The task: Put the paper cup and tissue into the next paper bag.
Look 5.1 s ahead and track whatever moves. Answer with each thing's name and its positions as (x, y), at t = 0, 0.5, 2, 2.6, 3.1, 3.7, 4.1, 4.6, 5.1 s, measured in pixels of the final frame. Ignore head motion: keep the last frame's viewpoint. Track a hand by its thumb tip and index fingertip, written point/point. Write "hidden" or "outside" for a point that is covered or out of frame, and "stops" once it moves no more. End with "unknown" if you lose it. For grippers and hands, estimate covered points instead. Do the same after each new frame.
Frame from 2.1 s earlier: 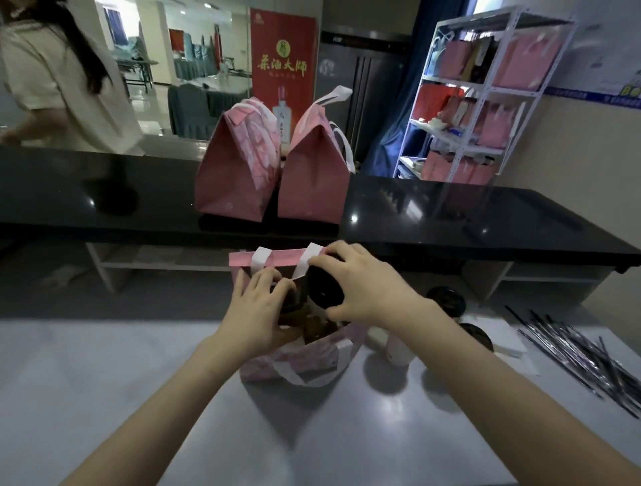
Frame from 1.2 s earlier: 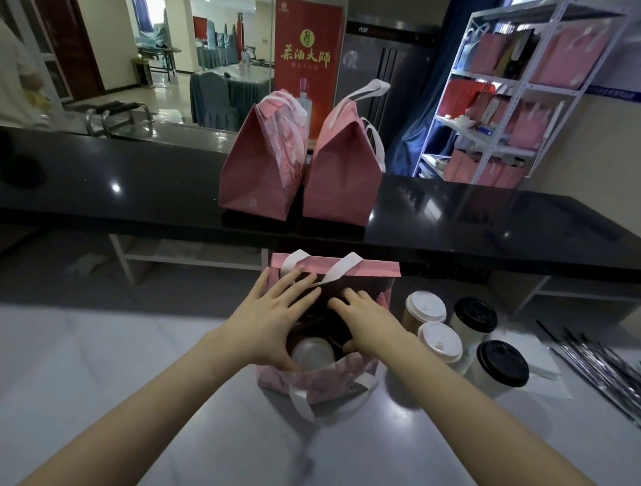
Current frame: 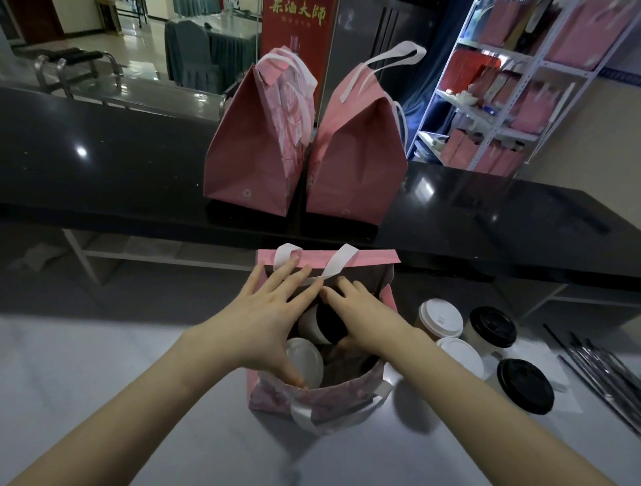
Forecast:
pink cat-print bag with white handles: (322, 349) (319, 347) (328, 349) (331, 341) (294, 332) stops
paper cup with black lid: (322, 323) (322, 326) (344, 339) (344, 339) hidden hidden hidden hidden hidden
white tissue: (541, 359) (541, 359) (541, 359) (541, 359) (541, 359) (541, 359) (535, 362) (536, 357) (614, 357)
left hand: (308, 379)/(325, 271) (308, 372)/(318, 268) (296, 385)/(310, 335) (282, 367)/(275, 354) (538, 420)/(519, 410) (618, 393)/(606, 374) (536, 360)/(533, 340) (533, 361)/(533, 337) (629, 353)/(633, 337)
right hand: (338, 340)/(318, 287) (335, 345)/(315, 296) (354, 346)/(365, 322) (434, 341)/(428, 327) (569, 438)/(563, 399) outside/(640, 411) (562, 358)/(551, 342) (562, 369)/(557, 364) (625, 367)/(622, 352)

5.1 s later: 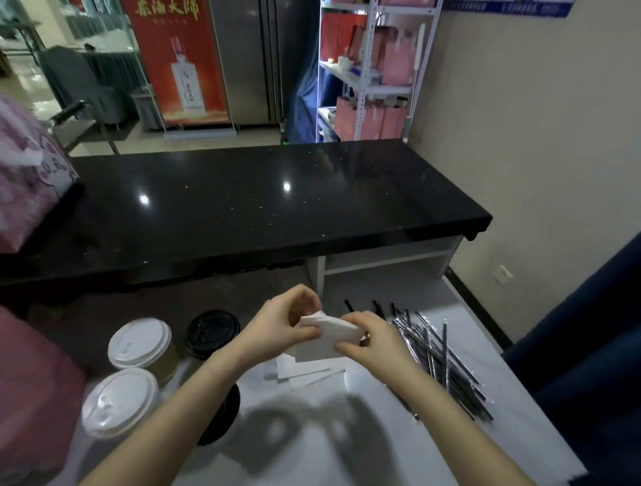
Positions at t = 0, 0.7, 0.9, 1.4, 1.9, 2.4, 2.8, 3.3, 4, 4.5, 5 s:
pink cat-print bag with white handles: (35, 396) (35, 396) (35, 396) (45, 396) (25, 401) outside stops
white tissue: (324, 337) outside outside outside outside outside stops
wrapped black straws: hidden hidden hidden hidden hidden hidden hidden hidden (443, 360) (250, 341) outside
left hand: (322, 331)/(321, 311) outside outside outside outside (107, 389)/(116, 383) (368, 366)/(377, 356) (420, 354)/(430, 338) (429, 353)/(437, 342) (233, 344)/(247, 331) outside
right hand: (337, 346)/(334, 328) outside outside outside outside (212, 348)/(214, 335) (419, 378)/(429, 360) (440, 381)/(444, 367) (455, 385)/(450, 372) (267, 348)/(260, 338) outside

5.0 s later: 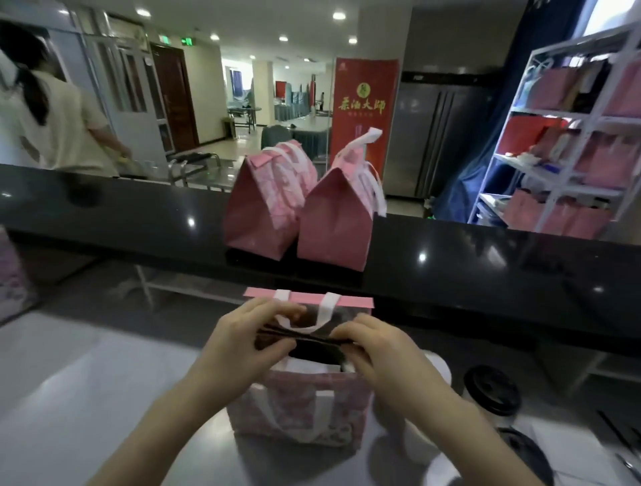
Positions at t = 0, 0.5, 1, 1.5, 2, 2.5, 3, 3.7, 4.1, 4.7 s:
pink cat-print bag with white handles: (301, 386) (309, 379) (309, 379) (310, 376) (309, 384) (308, 388) (308, 392) (308, 397) stops
wrapped black straws: (309, 338) (283, 333) hidden hidden hidden hidden hidden hidden hidden hidden
left hand: (290, 345)/(305, 311) (239, 366)/(236, 362) (264, 353)/(266, 320) (276, 328)/(281, 281) (264, 328)/(271, 314) (251, 338)/(264, 333) (252, 350)/(256, 344) (255, 347)/(270, 342) (294, 343)/(292, 331) (292, 352)/(288, 352)
right hand: (340, 340)/(326, 328) (319, 336)/(305, 334) (323, 332)/(328, 290) (345, 361)/(333, 292) (352, 339)/(339, 318) (349, 347)/(336, 317) (353, 362)/(351, 353) (355, 345)/(341, 335) (317, 344)/(312, 335) (297, 348)/(295, 348)

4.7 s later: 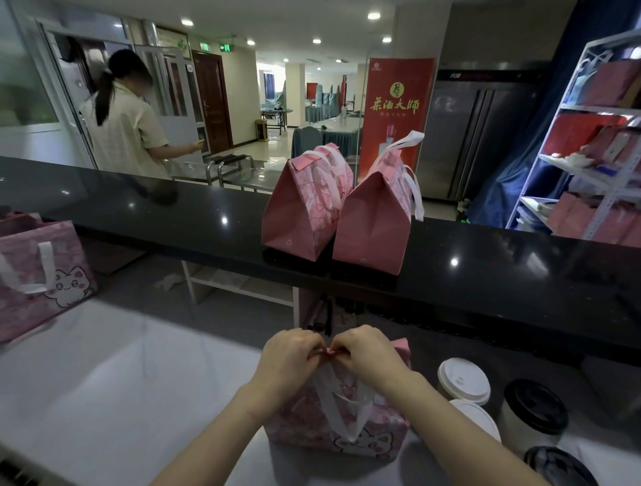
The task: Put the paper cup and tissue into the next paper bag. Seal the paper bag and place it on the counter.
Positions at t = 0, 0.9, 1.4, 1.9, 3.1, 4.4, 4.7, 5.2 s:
pink cat-print bag with white handles: (340, 401) (294, 391) (280, 379) (249, 400) (175, 232) (252, 201) stops
left hand: (327, 351)/(322, 352) (233, 368)/(231, 371) (276, 427)/(266, 397) outside/(226, 425) (99, 285)/(86, 232) (175, 229)/(172, 202) (48, 245)/(51, 228) outside
right hand: (331, 347)/(329, 348) (339, 328)/(332, 310) (278, 465)/(286, 376) outside/(279, 406) (147, 295)/(132, 230) (188, 218)/(184, 188) (90, 241)/(82, 223) outside

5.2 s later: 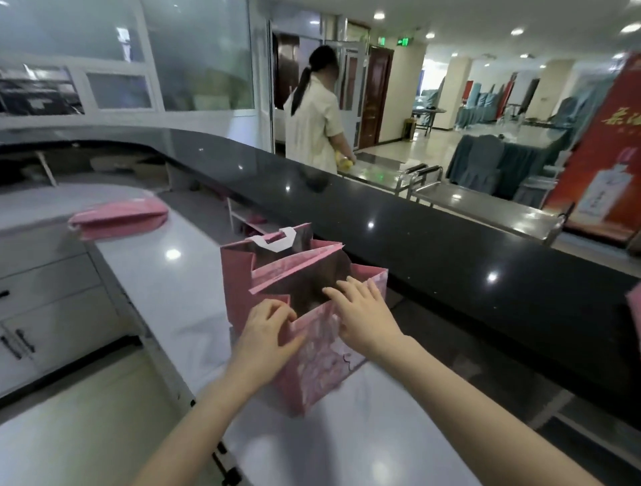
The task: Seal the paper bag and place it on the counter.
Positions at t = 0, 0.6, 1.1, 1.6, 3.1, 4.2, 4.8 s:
pink cat-print bag with white handles: (322, 326) (455, 443) outside outside outside outside hidden
left hand: (302, 339)/(294, 325) outside outside outside unknown
right hand: (339, 318)/(325, 284) outside unknown

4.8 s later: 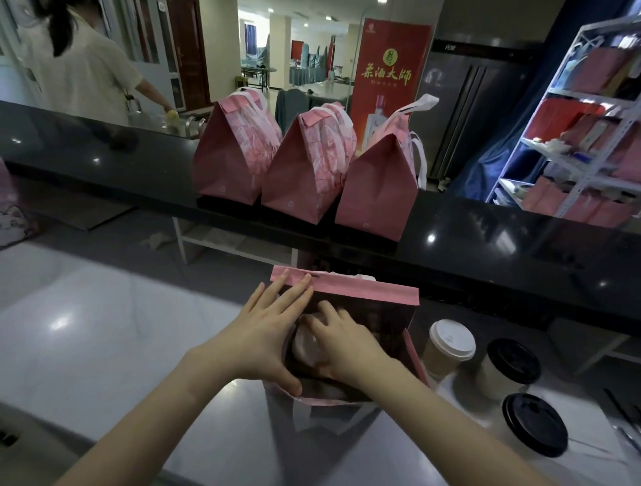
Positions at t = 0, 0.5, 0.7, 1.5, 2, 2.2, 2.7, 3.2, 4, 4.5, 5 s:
pink cat-print bag with white handles: (343, 349) (341, 350) (342, 351) (357, 344) (369, 345) (365, 346) (364, 345) (359, 354) (362, 346) (361, 342) (350, 334)
white paper cup with white lid: (311, 346) (314, 361) (315, 364) (332, 344) stops
brown paper cup with white lid: (448, 347) (448, 347) (448, 347) (448, 347) (443, 345) (440, 348) (463, 310) (386, 331) (370, 348) (369, 349) (352, 342)
left hand: (304, 387)/(313, 279) (305, 372)/(311, 275) (302, 376)/(313, 277) (352, 381)/(364, 284) (373, 379)/(365, 286) (369, 372)/(360, 282) (369, 375)/(359, 283) (365, 380)/(359, 285) (361, 386)/(354, 284) (360, 384)/(353, 282) (351, 362)/(345, 273)
right hand: (315, 364)/(301, 312) (317, 367)/(296, 337) (314, 367)/(297, 346) (401, 384)/(404, 366) (445, 346)/(444, 310) (444, 354)/(433, 314) (462, 333)/(457, 283) (386, 356)/(366, 299) (376, 359)/(360, 314) (374, 355)/(360, 318) (355, 352)/(343, 316)

